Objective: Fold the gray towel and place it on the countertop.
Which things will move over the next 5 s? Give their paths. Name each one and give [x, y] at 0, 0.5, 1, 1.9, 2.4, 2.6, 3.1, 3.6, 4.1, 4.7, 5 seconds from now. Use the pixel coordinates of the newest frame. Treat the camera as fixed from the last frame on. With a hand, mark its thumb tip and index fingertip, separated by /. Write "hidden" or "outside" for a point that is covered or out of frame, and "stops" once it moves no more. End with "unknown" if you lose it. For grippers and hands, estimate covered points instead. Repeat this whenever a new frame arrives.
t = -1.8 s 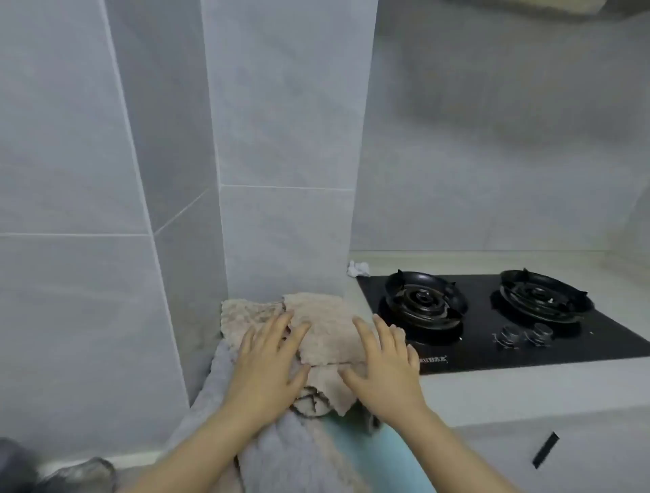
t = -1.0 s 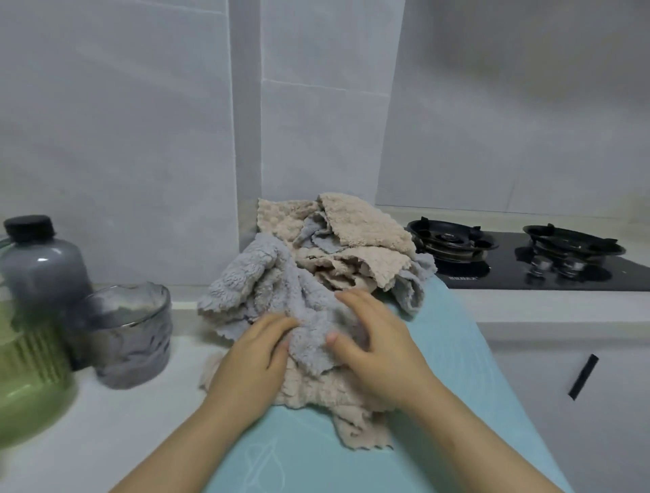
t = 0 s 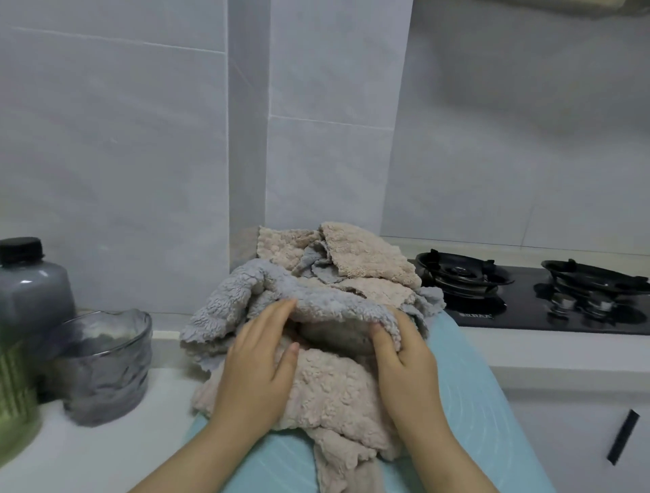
gray towel: [333, 312] [353, 316] [352, 328] outside [330, 459] [328, 421] [343, 403] [330, 411] [324, 408] [323, 439] outside
left hand: [298, 341]/[299, 293] [315, 333]/[318, 292] [365, 182]/[375, 173] [277, 449]/[296, 381] [233, 389]/[242, 363] [249, 312]/[249, 298] [269, 290]/[299, 245] [296, 483]/[275, 459] [273, 490]/outside outside/[233, 444] outside
right hand: [373, 321]/[362, 300] [386, 310]/[381, 287] [474, 202]/[454, 209] outside/[320, 412] [396, 332]/[384, 332] [422, 298]/[419, 305] [402, 321]/[409, 282] [403, 472]/[416, 476] [387, 485]/[386, 471] outside/[468, 480] outside

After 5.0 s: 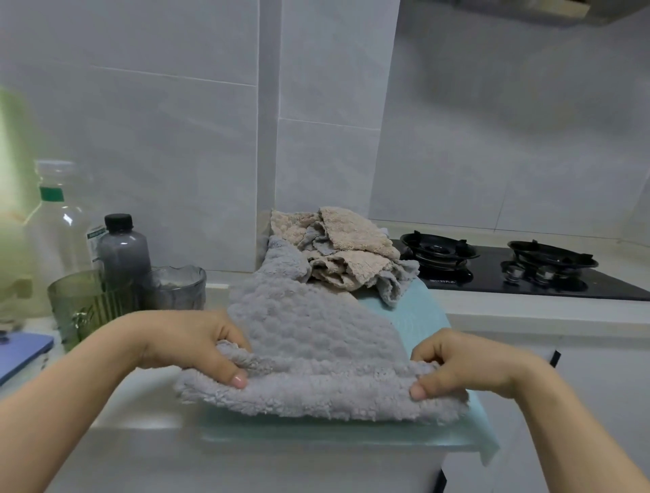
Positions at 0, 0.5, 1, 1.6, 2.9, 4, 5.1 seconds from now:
gray towel: [320, 361] [309, 355] [299, 353] [306, 337] [328, 311] [332, 312] [329, 304]
left hand: [253, 387]/[253, 387] [248, 320]/[246, 325] [243, 317]/[235, 325] [251, 296]/[246, 297] [275, 267]/[283, 260] [286, 301]/[279, 285] [283, 285]/[285, 274]
right hand: [404, 396]/[426, 390] [375, 304]/[381, 309] [348, 317]/[356, 327] [368, 290]/[375, 289] [373, 293]/[375, 275] [386, 278]/[395, 268] [382, 268]/[378, 244]

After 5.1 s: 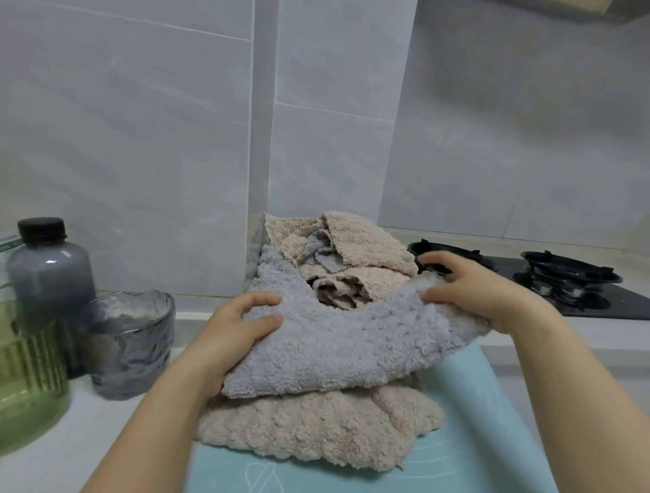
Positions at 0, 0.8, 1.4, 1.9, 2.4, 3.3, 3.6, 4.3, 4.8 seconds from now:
gray towel: [345, 344] [298, 340] [294, 339] [308, 333] [318, 331] [361, 297] [480, 267] outside outside
left hand: [283, 317]/[286, 302] [281, 299]/[278, 305] [284, 321]/[281, 308] [294, 313]/[291, 261] [299, 348]/[299, 282] [324, 328]/[329, 278] [439, 290]/[438, 255] outside outside
right hand: [416, 293]/[407, 260] [335, 260]/[327, 263] [316, 316]/[309, 336] [323, 314]/[312, 320] [339, 327]/[349, 292] [378, 322]/[370, 289] [501, 299]/[488, 264] outside outside

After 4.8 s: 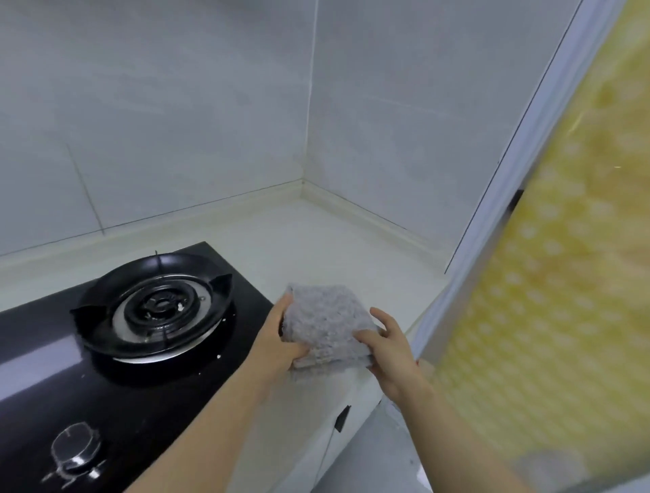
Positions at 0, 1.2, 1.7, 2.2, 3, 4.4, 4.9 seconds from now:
gray towel: [327, 325] [308, 206] [308, 196] [313, 193] hidden hidden hidden
left hand: [312, 344]/[295, 292] [298, 224]/[287, 216] [296, 215]/[287, 207] [299, 217]/[298, 212] outside unknown
right hand: [353, 332]/[365, 309] [320, 222]/[319, 222] [316, 213]/[318, 210] [319, 224]/[319, 223] outside unknown

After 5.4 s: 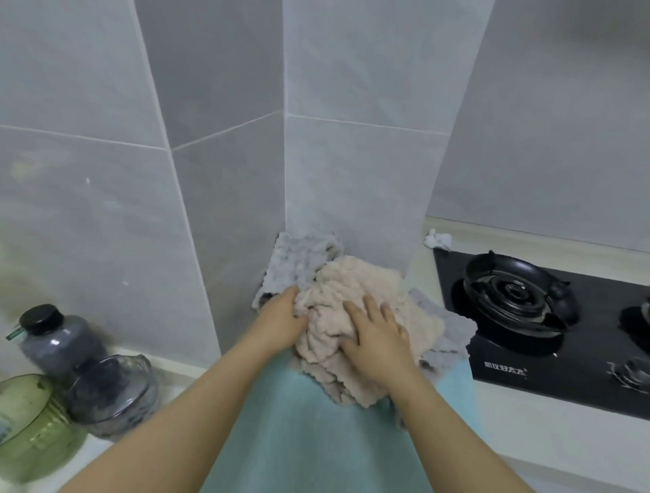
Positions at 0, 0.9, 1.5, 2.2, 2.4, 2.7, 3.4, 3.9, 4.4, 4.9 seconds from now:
gray towel: [300, 262] [295, 276] [227, 382] [278, 416] [287, 399] [270, 422] [273, 411] [291, 450] [297, 456] outside
beige towel: [335, 335] [331, 335] [330, 389] [343, 388] [345, 389] [328, 374] [330, 335] [324, 336] stops
left hand: [309, 310]/[305, 288] [302, 329]/[301, 297] [237, 453]/[253, 434] [286, 446]/[290, 380] [279, 411]/[289, 392] [255, 400]/[255, 413] [259, 391]/[252, 408] [285, 412]/[270, 380] [270, 405]/[260, 376] outside/[316, 451]
right hand: [341, 333]/[344, 295] [343, 328]/[347, 297] [365, 418]/[368, 400] [334, 416]/[374, 389] [340, 430]/[374, 390] [302, 414]/[312, 357] [299, 346]/[308, 325] [327, 421]/[322, 423] [330, 438]/[315, 399] [291, 448]/[314, 399]

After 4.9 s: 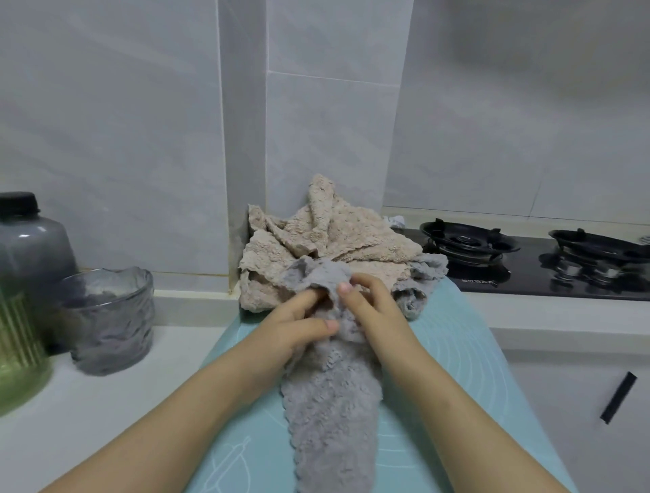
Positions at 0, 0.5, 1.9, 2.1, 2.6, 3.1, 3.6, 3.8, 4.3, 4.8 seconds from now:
gray towel: [331, 376] [336, 380] [339, 444] [339, 440] [329, 417] [323, 443] [329, 424] [330, 415] outside [345, 414]
left hand: [342, 329]/[355, 294] [296, 293]/[281, 270] [274, 311]/[272, 293] [272, 320]/[279, 315] [241, 309]/[257, 293] [270, 362]/[284, 366] outside outside outside [236, 338]/[238, 352]
right hand: [335, 281]/[338, 268] [343, 294]/[341, 291] [419, 335]/[432, 334] [428, 334]/[428, 342] [426, 297]/[420, 292] [453, 383]/[448, 388] outside/[416, 487] [417, 469]/[399, 421] outside [461, 357]/[459, 368]

